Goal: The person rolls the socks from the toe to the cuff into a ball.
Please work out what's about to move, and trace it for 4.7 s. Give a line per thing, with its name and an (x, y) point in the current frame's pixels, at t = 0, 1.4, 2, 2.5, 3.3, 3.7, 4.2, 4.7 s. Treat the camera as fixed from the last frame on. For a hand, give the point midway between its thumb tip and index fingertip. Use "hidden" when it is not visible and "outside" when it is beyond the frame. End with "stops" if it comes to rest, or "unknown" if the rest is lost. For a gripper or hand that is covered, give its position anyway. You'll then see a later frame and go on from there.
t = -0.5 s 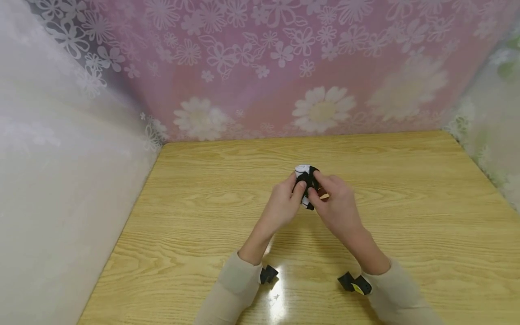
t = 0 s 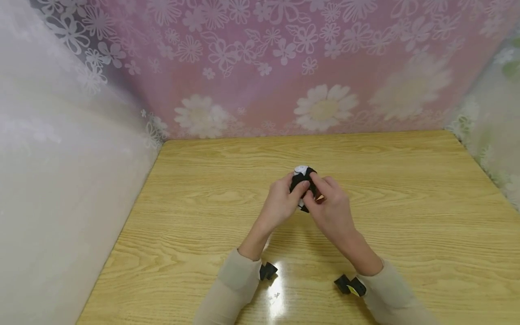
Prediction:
black and white sock bundle: (304, 185) (326, 209) (300, 184) (292, 179) (302, 180) (317, 179) (306, 179) (295, 172)
left hand: (315, 183) (335, 202) (301, 168) (292, 164) (291, 170) (309, 171) (299, 170) (290, 164)
right hand: (315, 183) (324, 194) (320, 195) (308, 195) (327, 193) (341, 193) (322, 194) (326, 183)

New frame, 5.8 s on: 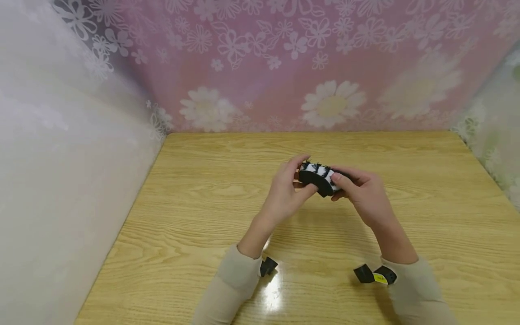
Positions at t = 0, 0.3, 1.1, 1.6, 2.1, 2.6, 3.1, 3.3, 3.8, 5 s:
black and white sock bundle: (323, 178) (323, 179) (321, 178) (324, 180) (323, 177) (329, 186) (323, 181) (322, 182) (317, 180) hidden
left hand: (320, 172) (322, 175) (310, 166) (315, 173) (314, 179) (320, 176) (320, 179) (320, 181) (316, 176) unknown

